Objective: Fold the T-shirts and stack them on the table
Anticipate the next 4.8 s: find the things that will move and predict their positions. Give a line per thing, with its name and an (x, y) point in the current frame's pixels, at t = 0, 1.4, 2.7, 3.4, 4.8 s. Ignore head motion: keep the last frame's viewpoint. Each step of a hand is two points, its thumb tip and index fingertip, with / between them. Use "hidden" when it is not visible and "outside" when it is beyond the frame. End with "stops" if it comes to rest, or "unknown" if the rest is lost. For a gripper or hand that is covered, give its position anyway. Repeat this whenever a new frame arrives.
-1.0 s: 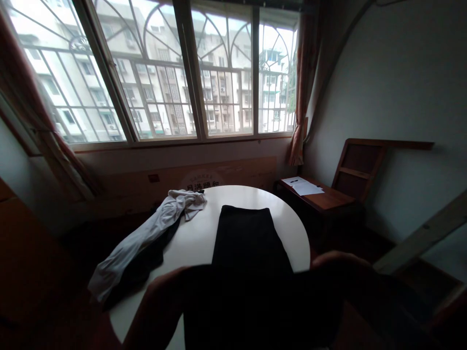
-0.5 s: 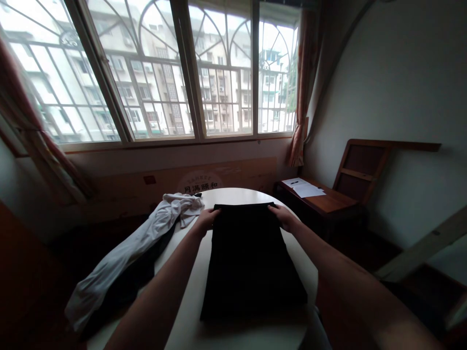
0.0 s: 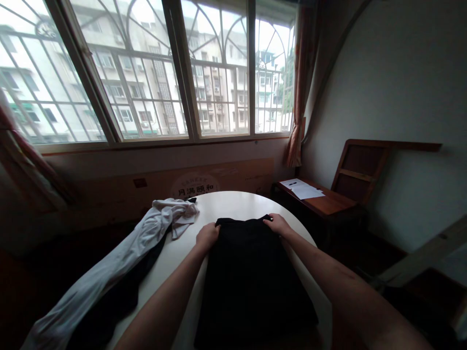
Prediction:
left hand: (220, 225)/(218, 230) outside/(299, 322) (253, 278)/(250, 255) (256, 284)/(249, 289) (257, 283)/(249, 288)
right hand: (263, 220)/(264, 221) (252, 239)/(249, 229) (278, 307)/(272, 277) (281, 297)/(276, 272) (279, 300)/(275, 278)

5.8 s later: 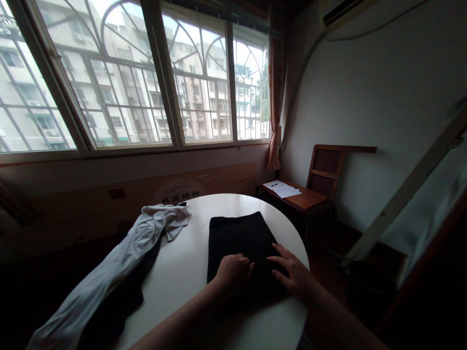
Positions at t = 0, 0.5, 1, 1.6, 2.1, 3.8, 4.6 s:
black T-shirt: (242, 249) (242, 249) (242, 249) (242, 249) (242, 246) (270, 199) (259, 207)
left hand: (253, 264)/(246, 270) (253, 264)/(246, 271) (252, 273)/(247, 272) (225, 308)/(233, 295) (214, 289)/(223, 280) (246, 156)/(243, 159) (247, 234)/(253, 227)
right hand: (273, 273)/(267, 259) (273, 273)/(267, 259) (280, 304)/(263, 279) (289, 299)/(270, 278) (295, 288)/(269, 265) (282, 156)/(281, 156) (292, 219)/(283, 215)

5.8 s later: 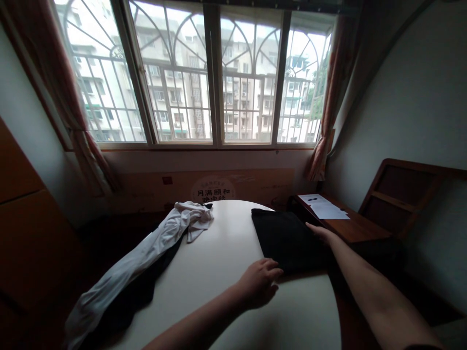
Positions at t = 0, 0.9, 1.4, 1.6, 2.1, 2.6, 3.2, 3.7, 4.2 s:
left hand: (277, 291)/(286, 276) (287, 270)/(286, 271) (277, 288)/(278, 263) (242, 273)/(243, 253) (224, 268)/(224, 254) stops

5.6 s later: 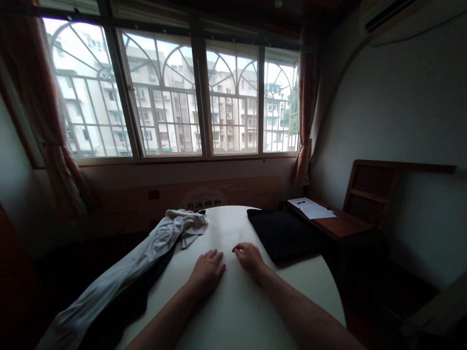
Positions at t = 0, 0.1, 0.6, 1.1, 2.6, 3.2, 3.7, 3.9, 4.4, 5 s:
white T-shirt: (122, 272) (122, 272) (122, 272) (122, 272) (122, 272) (122, 272) (109, 286) (117, 280) (100, 298) (131, 275)
left hand: (223, 265)/(222, 254) (223, 265)/(222, 254) (222, 266)/(222, 254) (221, 260)/(226, 249) (219, 264)/(220, 264) (199, 251)/(200, 249) (135, 254)/(138, 255) (171, 239)/(173, 242) (151, 257)/(146, 258) (195, 235)/(197, 238)

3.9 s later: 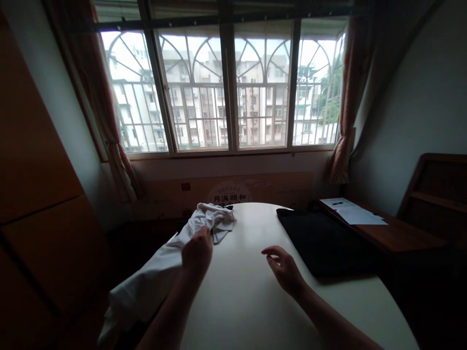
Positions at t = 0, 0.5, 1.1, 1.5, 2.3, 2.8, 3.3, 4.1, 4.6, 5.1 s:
white T-shirt: (161, 269) (148, 280) (174, 271) (217, 287) (254, 296) (250, 298) (250, 305) (246, 299) (244, 296) (239, 301)
left hand: (205, 233)/(206, 236) (187, 246)/(182, 246) (228, 233)/(230, 236) (272, 295)/(276, 297) (243, 294)/(253, 294) (238, 251)/(241, 250) (271, 283)/(252, 289) (302, 346)/(301, 341) outside/(308, 346) outside/(303, 332)
right hand: (268, 257)/(262, 254) (268, 260)/(262, 258) (262, 258)/(260, 254) (266, 256)/(262, 244) (288, 254)/(275, 241) (275, 260)/(264, 248) (271, 276)/(259, 258) (273, 271)/(260, 259) (265, 284)/(250, 272) (265, 266)/(251, 251)

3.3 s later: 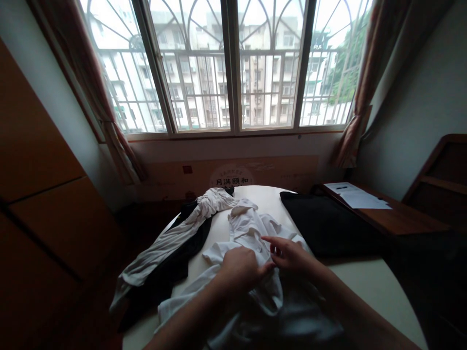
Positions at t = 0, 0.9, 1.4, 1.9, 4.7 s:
white T-shirt: (252, 285) (248, 280) (246, 275) (241, 277) hidden
left hand: (273, 264)/(254, 268) (303, 322)/(302, 317) (297, 339)/(308, 320) (286, 338)/(303, 308) unknown
right hand: (272, 257)/(261, 239) (275, 252)/(262, 240) (266, 264)/(251, 252) (266, 246)/(253, 233) unknown

